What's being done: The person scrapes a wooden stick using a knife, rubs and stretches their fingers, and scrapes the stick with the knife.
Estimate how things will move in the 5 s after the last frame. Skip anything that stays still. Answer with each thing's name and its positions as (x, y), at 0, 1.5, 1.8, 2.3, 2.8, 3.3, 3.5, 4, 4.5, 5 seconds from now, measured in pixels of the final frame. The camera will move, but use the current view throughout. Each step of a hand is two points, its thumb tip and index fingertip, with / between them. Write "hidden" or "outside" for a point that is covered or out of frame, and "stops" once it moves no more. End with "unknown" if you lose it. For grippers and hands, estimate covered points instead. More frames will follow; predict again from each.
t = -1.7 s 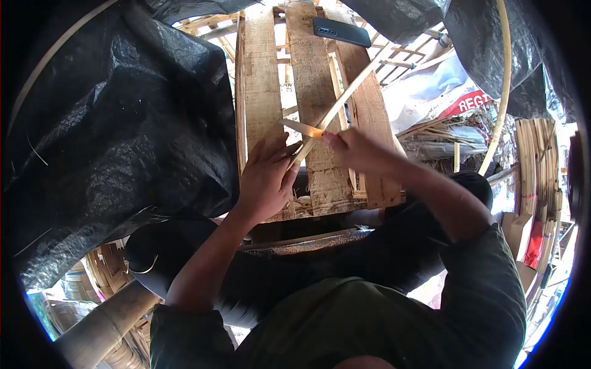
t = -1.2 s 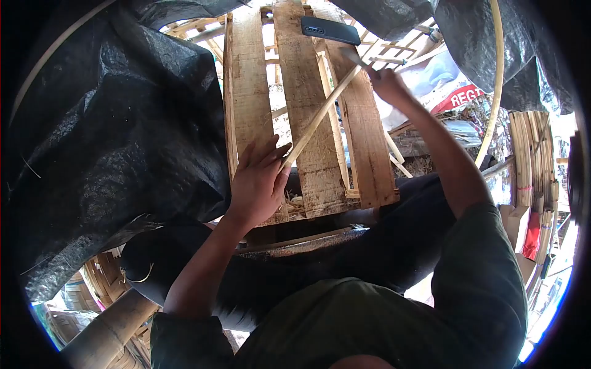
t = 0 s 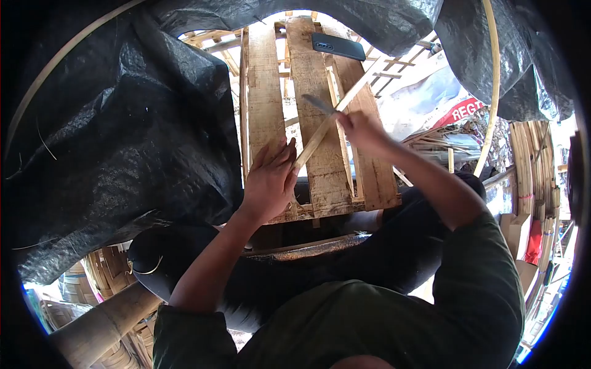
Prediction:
knife with pink handle: (331, 112) (354, 94) (342, 101) (352, 90) (362, 77) (343, 92) (351, 104) (362, 127) (335, 120) (310, 106)
thin pale wooden stick: (334, 114) (335, 115) (335, 115) (337, 111) (337, 111) (345, 140) (358, 156) (376, 176) (339, 156) (313, 122)
left hand: (295, 168)/(296, 149) (297, 169)/(296, 152) (297, 169)/(297, 152) (297, 172)/(297, 154) (287, 180)/(287, 157) (317, 214)/(317, 204) (334, 238)/(333, 226) (357, 281)/(370, 235) (314, 219)/(314, 212) (262, 180)/(259, 175)
right hand: (337, 115)/(350, 130) (360, 96)/(368, 108) (348, 106)/(361, 121) (357, 96)/(370, 105) (373, 84)/(377, 89) (373, 115)/(367, 100) (378, 118)/(374, 108) (393, 135)/(388, 130) (359, 132)/(361, 120) (322, 121)/(328, 112)

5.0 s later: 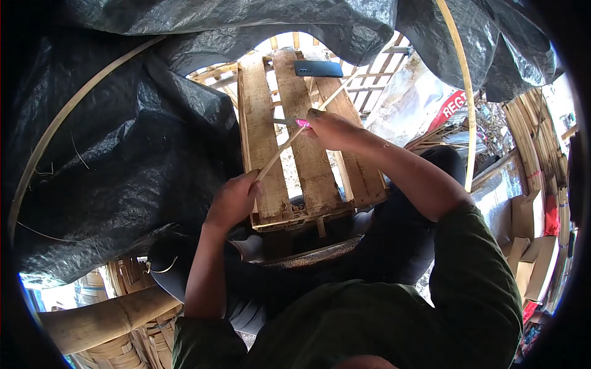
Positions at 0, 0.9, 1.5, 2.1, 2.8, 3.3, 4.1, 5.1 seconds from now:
knife with pink handle: (295, 122) (306, 109) (340, 135) (365, 132) (339, 78) (317, 85) (306, 96) (334, 95)
thin pale wooden stick: (297, 133) (309, 129) (347, 164) (372, 176) (339, 127) (313, 121) (314, 120) (315, 114)
left hand: (260, 184)/(258, 180) (265, 189)/(265, 187) (323, 240)/(316, 233) (352, 269)/(357, 239) (314, 214)/(305, 214) (276, 190)/(274, 197) (286, 161)/(282, 157) (287, 157)/(284, 161)
right hand: (306, 133)/(311, 125) (321, 121)/(320, 110) (354, 142)/(355, 132) (382, 150)/(385, 138) (352, 103)/(357, 85) (329, 104)/(336, 93) (316, 98)/(321, 100) (338, 95)/(349, 107)

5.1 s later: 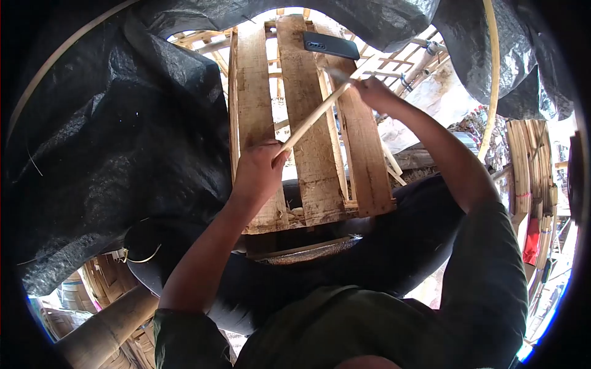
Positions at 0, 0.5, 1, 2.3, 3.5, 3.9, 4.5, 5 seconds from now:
knife with pink handle: (347, 79) (345, 86) (329, 101) (361, 75) (334, 92) (351, 82) (375, 73) (374, 83)
thin pale wooden stick: (327, 104) (325, 109) (323, 107) (332, 103) (329, 105) (328, 110) (332, 113) (337, 113)
left hand: (285, 154)/(282, 159) (288, 156)/(282, 155) (286, 155)/(282, 154) (286, 158)/(286, 148) (289, 161)/(290, 151) (286, 165)/(290, 151) (288, 165)/(288, 158) (294, 164)/(291, 154)
right hand: (352, 81)/(362, 96) (349, 86)/(356, 104) (336, 103)/(347, 123) (365, 76)/(373, 90) (341, 96)/(353, 113) (355, 78)/(364, 97) (373, 72)/(382, 91) (374, 87)/(378, 104)

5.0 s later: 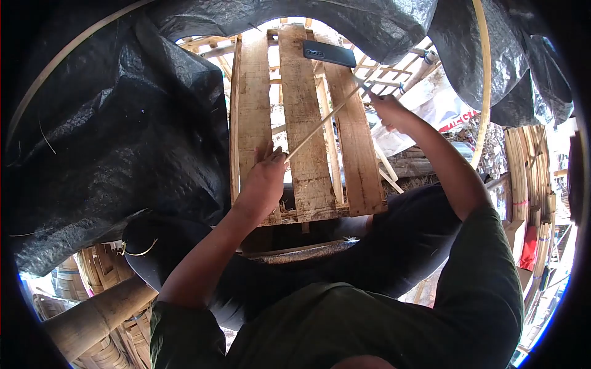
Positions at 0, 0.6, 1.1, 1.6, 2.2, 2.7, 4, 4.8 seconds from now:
knife with pink handle: (368, 89) (371, 83) (367, 80) (344, 84) (340, 91) (335, 96) (350, 84) (329, 96)
thin pale wooden stick: (330, 115) (330, 114) (334, 108) (332, 102) (321, 100) (325, 102) (318, 109) (316, 108)
left hand: (288, 161)/(286, 152) (284, 163)/(284, 155) (284, 160)/(282, 157) (282, 150)/(284, 141) (286, 143)/(290, 135) (287, 146)/(291, 134) (282, 153)/(280, 144) (281, 152)/(280, 145)
right hand: (367, 92)/(371, 109) (371, 83)/(380, 101) (369, 79)/(381, 97) (352, 101)/(349, 111) (345, 95)/(349, 107) (340, 100)/(346, 114) (354, 84)/(365, 97) (335, 97)/(343, 112)

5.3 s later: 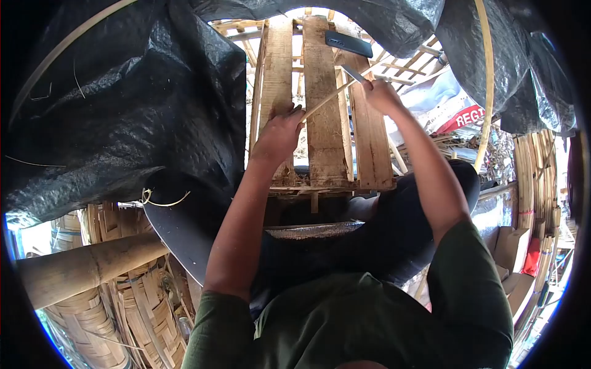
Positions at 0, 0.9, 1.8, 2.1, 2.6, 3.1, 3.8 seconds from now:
knife with pink handle: (360, 79) (340, 69) (359, 74) (364, 73) (366, 73) (345, 76) (333, 83)
thin pale wooden stick: (339, 90) (326, 81) (342, 77) (344, 80) (340, 78) stops
left hand: (301, 123)/(303, 115) (298, 116)/(298, 109) (304, 121)/(306, 107) (296, 125)/(301, 110) (295, 117)/(301, 104) (293, 112)/(296, 103) (295, 116)/(302, 103)
right hand: (362, 80)/(370, 91) (349, 68)/(358, 80) (365, 76)/(374, 89) (371, 75)/(377, 89) (368, 75)/(369, 87) (350, 78)/(355, 92) (341, 85)/(350, 99)

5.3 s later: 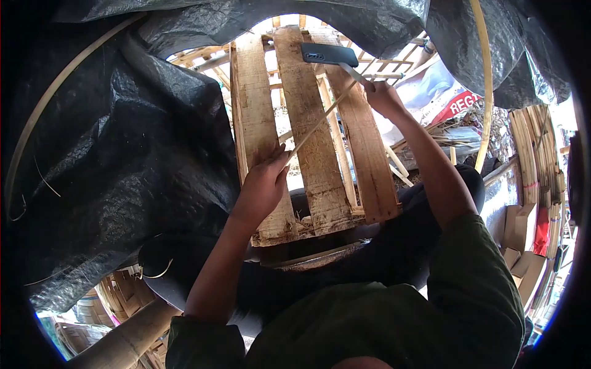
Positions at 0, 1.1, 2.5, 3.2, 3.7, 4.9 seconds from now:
knife with pink handle: (360, 79) (358, 83) (320, 125) (349, 87) (327, 104) (319, 111)
right hand: (365, 80)/(369, 91) (357, 81)/(370, 102) (322, 127)/(341, 146) (350, 92)/(361, 107) (330, 107)/(346, 122) (323, 113)/(345, 130)

